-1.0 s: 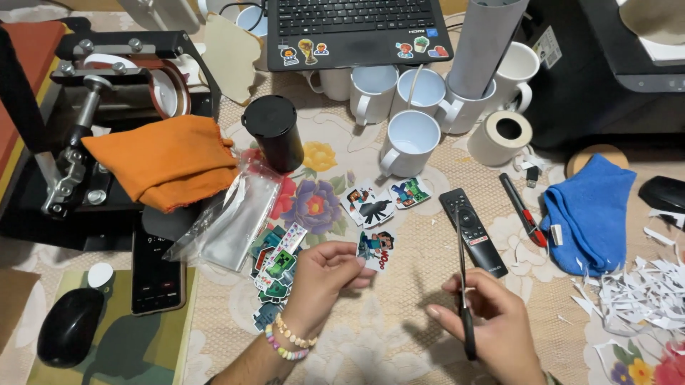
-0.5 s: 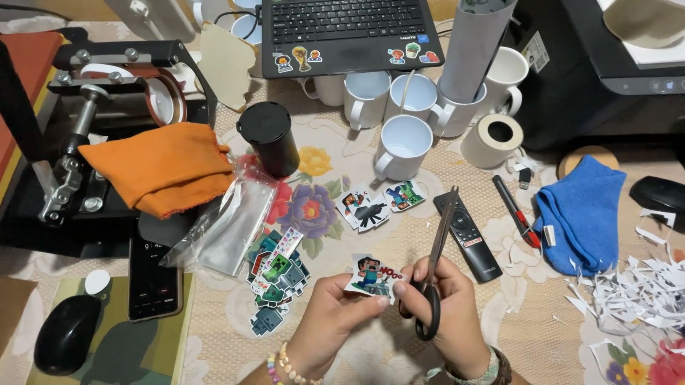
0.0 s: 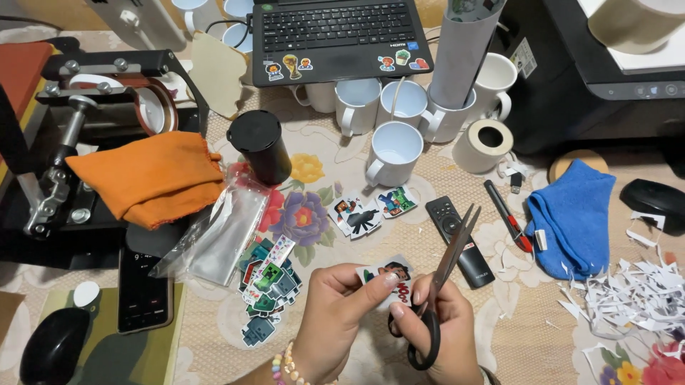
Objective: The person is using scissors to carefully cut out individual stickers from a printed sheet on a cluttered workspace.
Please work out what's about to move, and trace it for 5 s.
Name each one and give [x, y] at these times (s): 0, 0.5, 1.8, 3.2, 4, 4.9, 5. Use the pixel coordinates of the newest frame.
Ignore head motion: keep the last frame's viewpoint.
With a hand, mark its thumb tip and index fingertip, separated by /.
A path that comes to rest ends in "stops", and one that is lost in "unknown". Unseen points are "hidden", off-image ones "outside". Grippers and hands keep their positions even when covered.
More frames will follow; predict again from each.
black-handled scissors: [433, 294] [440, 286] [449, 277] [447, 281] [440, 282] [438, 285] [451, 278]
Minecraft character sticker with red lettering: [387, 286] [413, 265] [426, 268] [423, 262] [404, 263] [398, 264] [406, 256]
left hand: [396, 278]/[390, 298] [427, 254]/[397, 280] [439, 261]/[443, 256] [433, 252]/[390, 276] [419, 258]/[412, 265] [413, 261]/[406, 269] [424, 255]/[415, 268]
right hand: [394, 305]/[420, 303] [402, 305]/[425, 309] [417, 284]/[424, 293] [413, 299]/[430, 305] [407, 306]/[428, 310] [409, 312]/[435, 318] [417, 306]/[443, 315]

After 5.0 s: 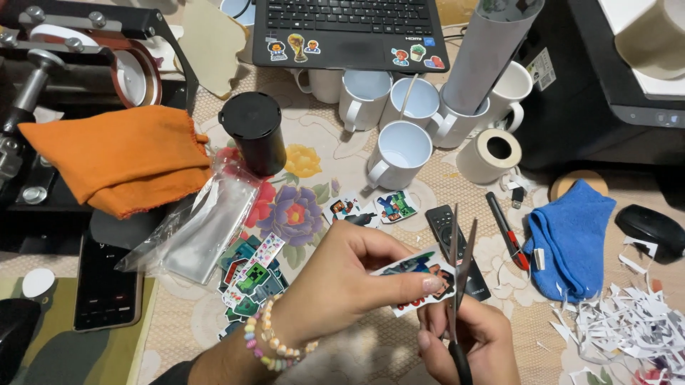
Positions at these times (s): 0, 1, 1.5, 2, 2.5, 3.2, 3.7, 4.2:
black-handled scissors: [455, 303] [460, 304] [452, 312] [441, 314] [440, 315] [444, 310] [457, 303] [448, 306]
Minecraft character sticker with red lettering: [417, 282] [435, 277] [420, 277] [405, 282] [404, 288] [411, 287] [425, 283] [417, 290]
left hand: [439, 284]/[426, 296] [457, 284]/[439, 313] [434, 291]/[441, 279] [419, 303]/[416, 292] [416, 306]/[355, 301] [423, 305]/[363, 302] [435, 301]/[446, 263] [431, 270]/[430, 269]
right hand: [417, 330]/[443, 342] [421, 328]/[438, 331] [413, 340]/[437, 347] [404, 355]/[433, 357] [403, 352]/[434, 355] [406, 344]/[429, 351] [416, 334]/[439, 344] [409, 338]/[426, 342]

